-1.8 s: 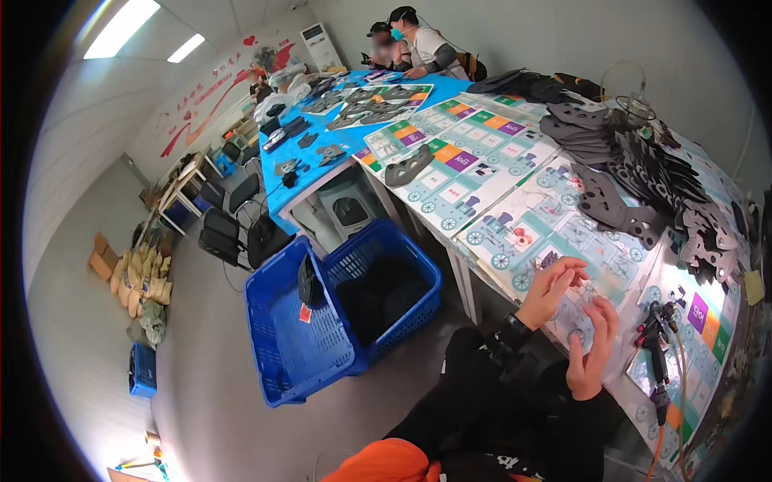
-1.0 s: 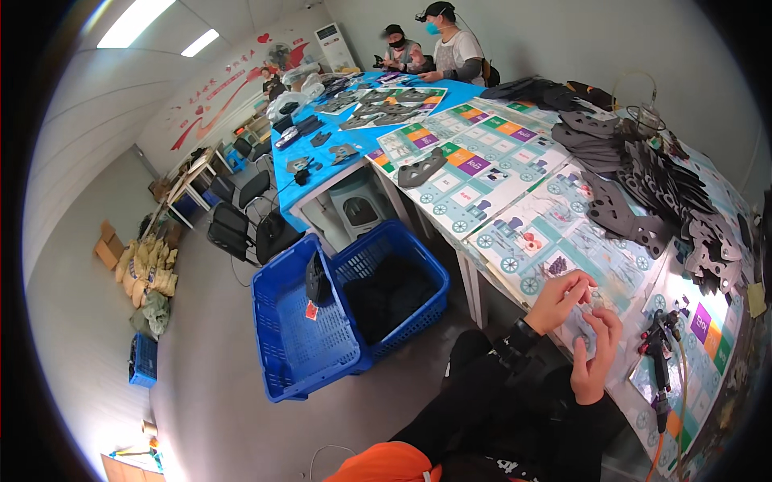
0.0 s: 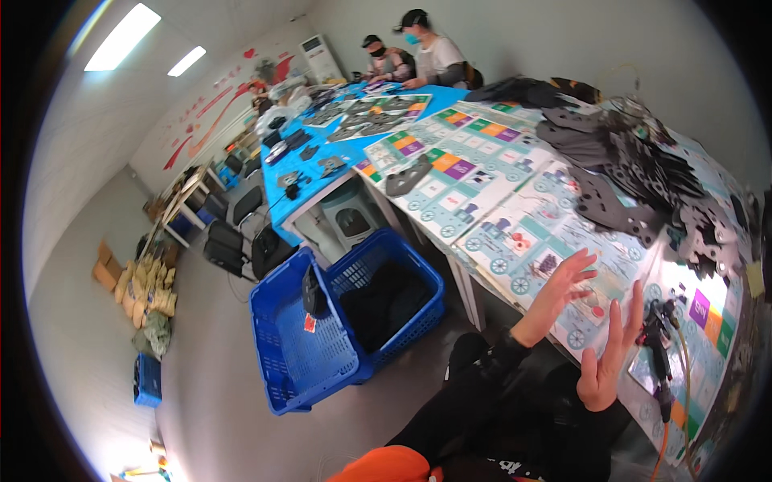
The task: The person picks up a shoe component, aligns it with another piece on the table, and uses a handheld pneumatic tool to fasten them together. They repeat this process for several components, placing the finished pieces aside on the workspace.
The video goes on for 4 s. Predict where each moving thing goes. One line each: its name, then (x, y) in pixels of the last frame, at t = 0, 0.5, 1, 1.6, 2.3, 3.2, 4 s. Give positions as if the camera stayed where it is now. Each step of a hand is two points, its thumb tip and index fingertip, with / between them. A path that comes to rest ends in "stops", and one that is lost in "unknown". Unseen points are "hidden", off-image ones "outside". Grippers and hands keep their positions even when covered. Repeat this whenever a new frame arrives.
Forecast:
left hand: (569, 271)/(585, 248) (493, 270)/(574, 270) (549, 283)/(589, 275) (512, 276)/(494, 243) (535, 271)/(533, 260) (565, 275)/(566, 265) (576, 286)/(581, 272)
right hand: (595, 336)/(607, 300) (702, 346)/(673, 270) (612, 354)/(658, 271) (559, 322)/(587, 280) (582, 342)/(588, 322) (660, 331)/(637, 292) (634, 361)/(675, 300)

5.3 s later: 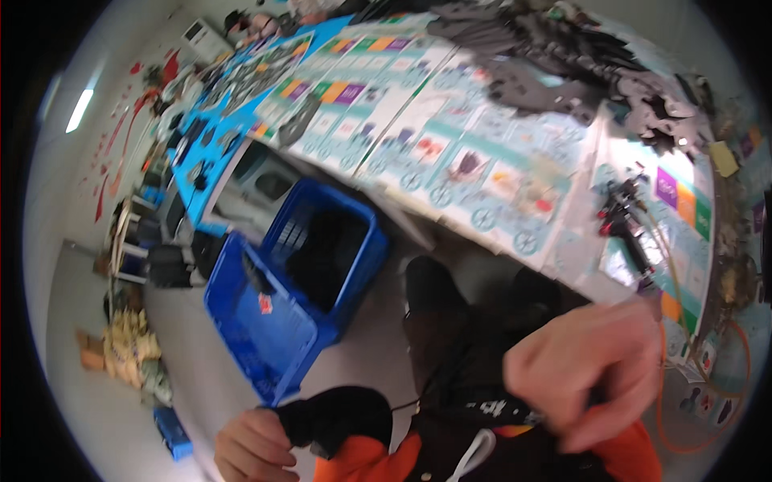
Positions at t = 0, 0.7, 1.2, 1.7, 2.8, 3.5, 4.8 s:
gray shoe panel with cutouts: (519, 92) (519, 92) (519, 92) (519, 92) (477, 90) (533, 213) (498, 179)
left hand: outside (306, 470)/(328, 454) (425, 460)/(456, 452) (458, 215)/(459, 210) (478, 164)/(473, 150) (488, 223)/(485, 208) (477, 168)/(478, 160)
right hand: (519, 445)/(486, 429) (572, 469)/(554, 467) unknown

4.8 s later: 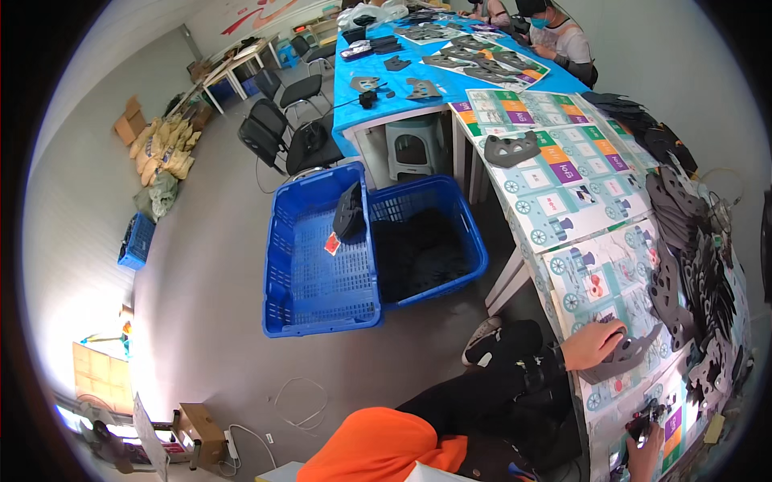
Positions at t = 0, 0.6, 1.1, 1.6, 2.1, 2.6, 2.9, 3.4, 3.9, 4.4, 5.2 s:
black pneumatic glue gun with red knobs: (643, 423) (640, 422) (641, 422) (641, 430) (657, 424) (638, 410) (629, 404) (626, 403) (624, 402) (633, 403) (649, 399)
left hand: (619, 336)/(621, 330) (616, 335)/(619, 327) (614, 334)/(617, 325) (615, 341)/(618, 329) (619, 337)/(621, 328) (611, 348)/(611, 342) stops
right hand: (627, 436)/(656, 418) (631, 440)/(649, 422) (630, 441)/(648, 420) (627, 448)/(647, 429) (640, 442)/(654, 426) (631, 430)/(625, 414) (625, 424)/(619, 408) (619, 418)/(618, 405) (618, 420)/(617, 400) (623, 420)/(625, 402) (637, 411)/(639, 393)

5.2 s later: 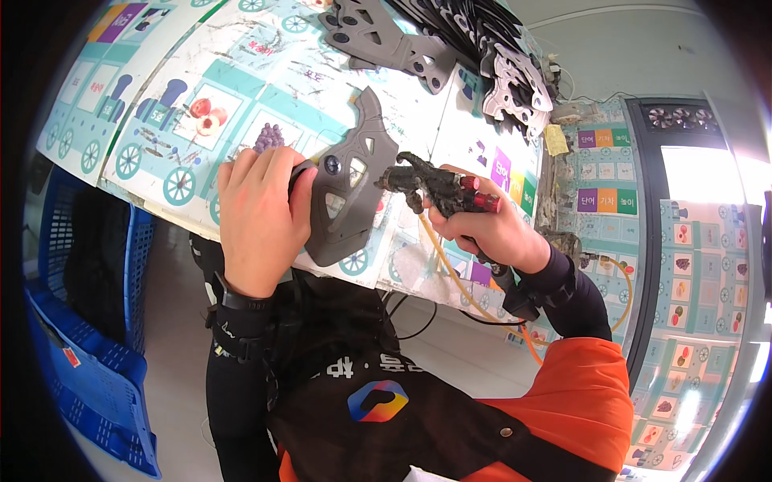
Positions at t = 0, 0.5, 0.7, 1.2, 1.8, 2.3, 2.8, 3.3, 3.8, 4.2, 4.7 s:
black pneumatic glue gun with red knobs: (446, 193) (452, 173) (451, 166) (451, 153) (442, 153) (446, 174) (435, 169) (426, 187) (426, 202) (413, 195) (404, 214)
gray shoe panel with cutouts: (355, 181) (354, 179) (354, 178) (351, 178) (349, 180) (347, 182) (344, 184) (342, 184) (345, 183) (339, 184) (339, 186)
right hand: (440, 226)/(422, 190) (446, 228)/(449, 217) (443, 220)/(451, 214) (438, 206)/(449, 200) (436, 211)/(443, 202) (446, 223)/(444, 213) (433, 231)/(437, 216) (435, 229)/(410, 201) (423, 237)/(408, 199) (419, 238)/(397, 212) (406, 243)/(398, 230)

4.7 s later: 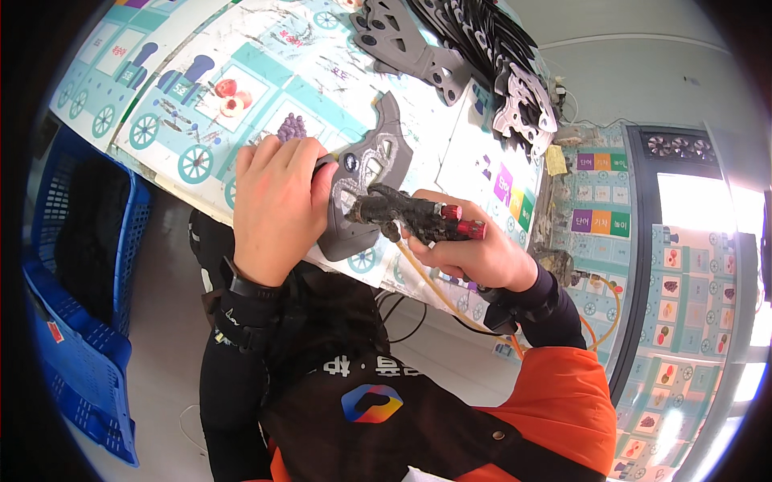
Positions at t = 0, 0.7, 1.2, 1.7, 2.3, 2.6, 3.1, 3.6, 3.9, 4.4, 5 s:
black pneumatic glue gun with red knobs: (420, 217) (479, 192) (476, 209) (476, 209) (476, 209) (476, 209) (476, 209) (476, 209) (472, 201) (462, 192) (462, 193)
gray shoe panel with cutouts: (369, 182) (398, 185) (245, 60) hidden hidden hidden hidden hidden hidden hidden hidden
gray shoe panel with cutouts: (394, 39) (394, 39) (394, 39) (394, 39) (394, 39) (394, 39) (431, 38) (442, 7) (411, 213) (386, 219) (422, 303)
left hand: (328, 165)/(320, 161) (323, 164)/(321, 151) (169, 100)/(167, 85) unknown
right hand: (416, 246)/(409, 232) (472, 216)/(481, 193) (440, 271)/(447, 249) (430, 273)/(433, 260) (425, 276)/(431, 263) (429, 275)/(434, 263) (433, 270)/(438, 260) (440, 270)/(445, 261) (475, 234)/(490, 214) (463, 220)/(477, 190) (465, 222)/(479, 193)

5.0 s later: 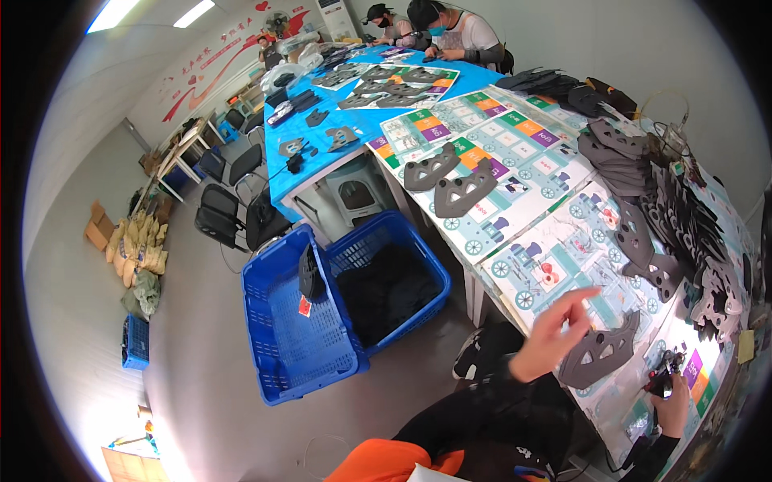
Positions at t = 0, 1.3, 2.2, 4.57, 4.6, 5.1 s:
black pneumatic glue gun with red knobs: (663, 376) (663, 375) (666, 375) (675, 403) stops
left hand: (582, 325)/(587, 310) (480, 335)/(453, 263) (475, 317)/(457, 262) (554, 315)/(557, 280) stops
right hand: (658, 402)/(676, 378) (657, 401)/(675, 375) (659, 400)/(676, 375) outside/(539, 425) outside/(540, 407) (491, 445)/(475, 383)

